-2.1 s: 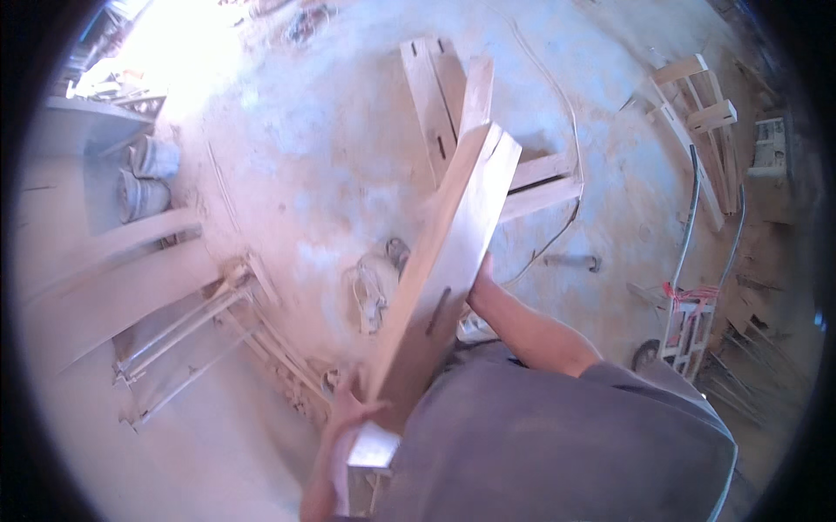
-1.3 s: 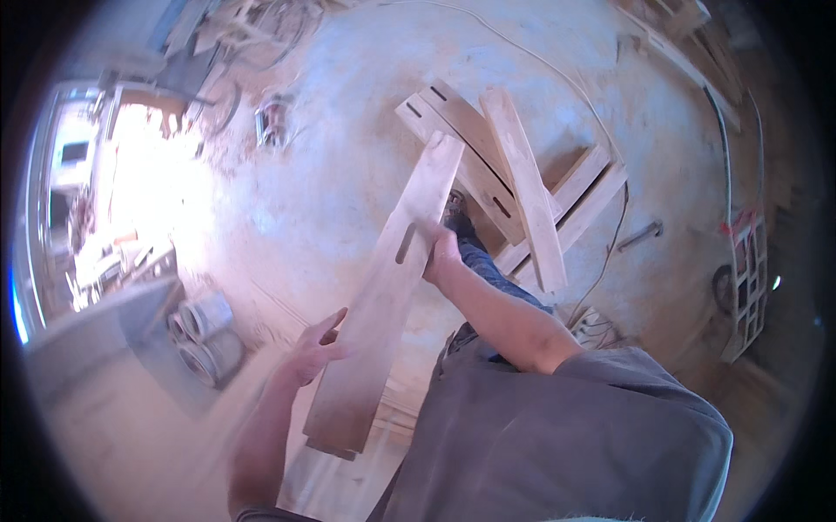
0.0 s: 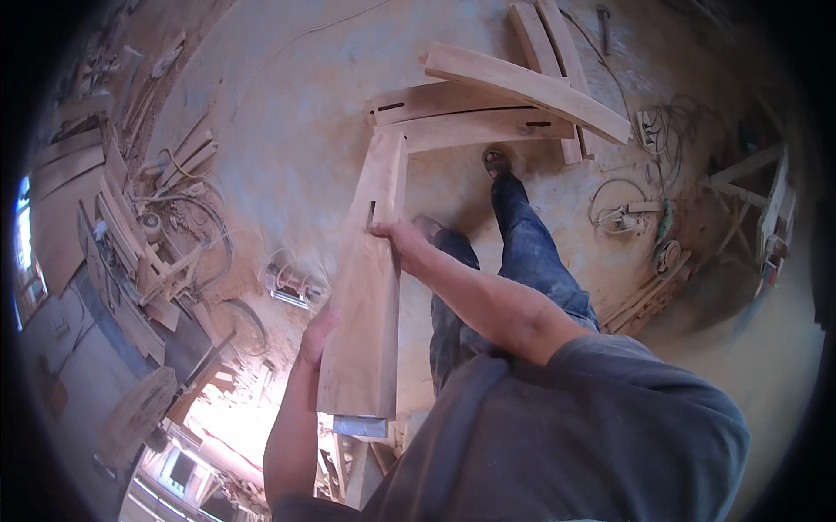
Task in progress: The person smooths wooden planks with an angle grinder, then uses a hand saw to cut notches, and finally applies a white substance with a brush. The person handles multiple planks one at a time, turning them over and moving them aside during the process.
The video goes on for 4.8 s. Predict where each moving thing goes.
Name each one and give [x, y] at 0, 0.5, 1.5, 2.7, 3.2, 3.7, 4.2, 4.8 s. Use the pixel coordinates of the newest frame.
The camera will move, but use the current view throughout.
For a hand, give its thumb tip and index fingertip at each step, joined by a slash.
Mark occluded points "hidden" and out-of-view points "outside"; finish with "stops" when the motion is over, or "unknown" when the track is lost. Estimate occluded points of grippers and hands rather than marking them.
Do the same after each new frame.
curved wooden plank with slot: [367, 268] [345, 258] [364, 220] hidden hidden [367, 215] [367, 215] hidden
curved wooden plank with tenon: [533, 89] [533, 89] [486, 67] [555, 246] [565, 264] stops
long curved wooden plank with tenons: [570, 65] [570, 65] [570, 65] [570, 65] [570, 65] [583, 89] [656, 133] [661, 181]
left hand: [337, 310]/[351, 289] [341, 261]/[328, 234] [378, 243]/[352, 236] [521, 194]/[522, 167] [525, 175]/[525, 157] [518, 180]/[514, 162] [592, 170]/[566, 154] [618, 160]/[607, 167]
right hand: [370, 228]/[375, 225] [355, 277]/[350, 239] [552, 108]/[552, 70] [528, 275]/[549, 277] [560, 198]/[574, 191] [591, 164]/[588, 163] [621, 241]/[616, 243] [674, 244]/[671, 257]

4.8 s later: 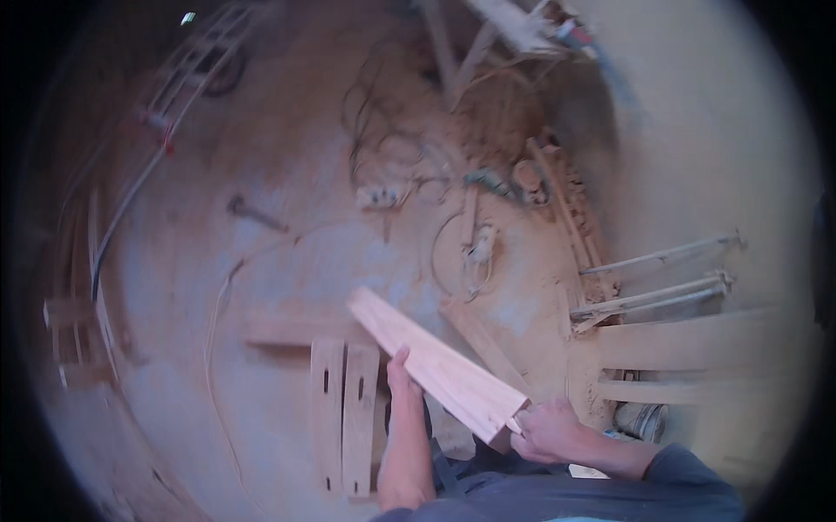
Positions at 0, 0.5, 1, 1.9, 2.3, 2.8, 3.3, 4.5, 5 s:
long curved wooden plank with tenons: [438, 369] [441, 339] [406, 121] [497, 3] [486, 4] [483, 10] [489, 13] [500, 24] [491, 25]
glue brush: hidden hidden hidden [531, 34] [531, 34] [542, 30] [543, 29] [594, 77] [565, 74]
left hand: [403, 345]/[409, 340] [372, 319]/[391, 310] [368, 100]/[372, 104] outside [504, 1]/outside [501, 1]/[498, 1] [508, 3]/[503, 1] [509, 25]/[535, 28] [509, 29]/[533, 26]
right hand: [514, 434]/[528, 426] [584, 409]/[589, 397] [580, 233]/[576, 231] [567, 81]/[564, 80] [538, 30]/[540, 32] [545, 19]/[546, 24] [558, 23]/[554, 28] [614, 82]/[610, 82] [580, 72]/[577, 73]

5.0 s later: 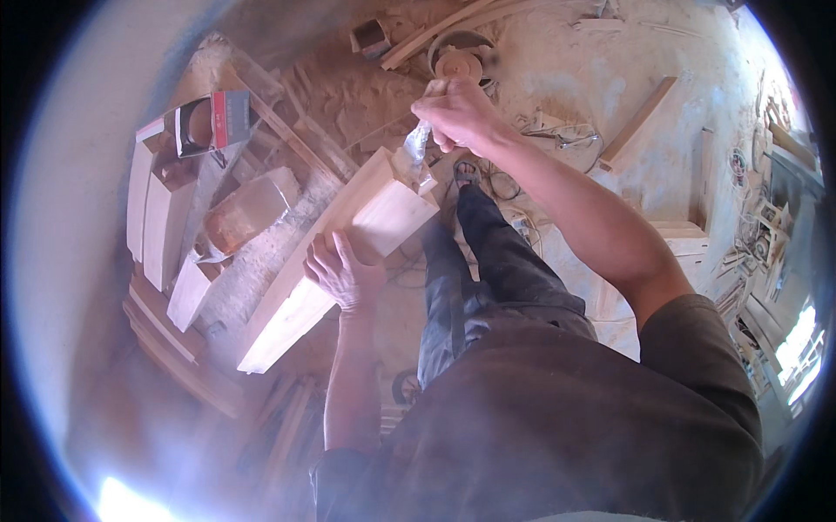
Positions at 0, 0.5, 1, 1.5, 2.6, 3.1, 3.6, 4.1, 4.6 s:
long curved wooden plank with tenons: [342, 254] [342, 255] [336, 244] [326, 218] [323, 220] [328, 220] [324, 222] [329, 246] [338, 262]
glue brush: [421, 130] [423, 153] [474, 166] [411, 160] [406, 172] [424, 177] [407, 172] [455, 112] [455, 162]
left hand: [361, 248]/[332, 225] [364, 253]/[341, 238] [354, 244]/[319, 214] [330, 241]/[295, 172] [328, 242]/[294, 172] [330, 245]/[295, 176] [334, 248]/[297, 181] [353, 245]/[319, 201] [362, 253]/[348, 233]
right hand: [416, 108]/[431, 121] [423, 145]/[429, 147] [520, 165]/[506, 167] [439, 176]/[435, 168] [440, 211]/[440, 193] [453, 208]/[453, 195] [443, 199]/[439, 184] [481, 115]/[475, 111] [466, 143]/[462, 145]

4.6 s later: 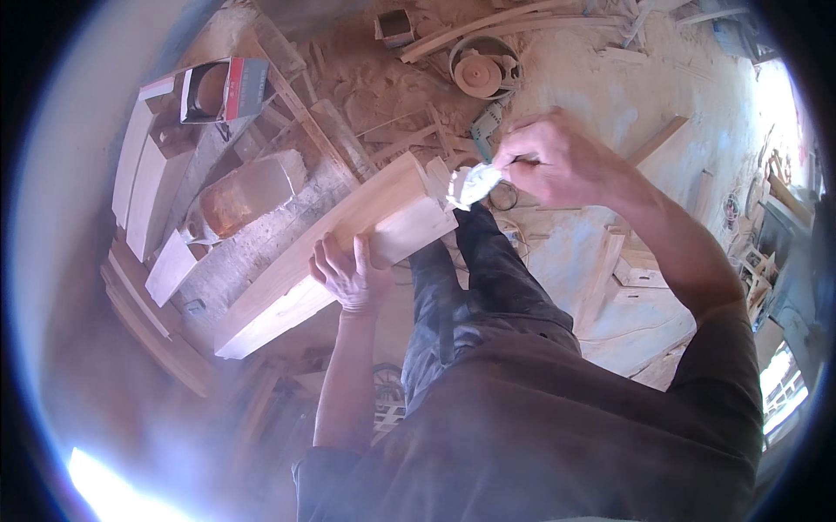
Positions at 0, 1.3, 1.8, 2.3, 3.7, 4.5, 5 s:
long curved wooden plank with tenons: [340, 257] [332, 250] [334, 232] [318, 231] [233, 308] [306, 246] [297, 230]
glue brush: [483, 179] [489, 167] [465, 173] [474, 101] [299, 171] [464, 140] [399, 171]
left hand: [364, 251]/[356, 229] [360, 235]/[337, 194] [345, 263]/[294, 241] [241, 266]/[261, 282] [281, 387]/[228, 376] [282, 308]/[263, 262] [257, 302]/[242, 234]
right hand: [504, 164]/[498, 165] [525, 165]/[516, 158] [484, 187]/[479, 183] [491, 133]/[493, 115] [302, 149]/[317, 160] [510, 151]/[481, 155] [435, 189]/[424, 181]

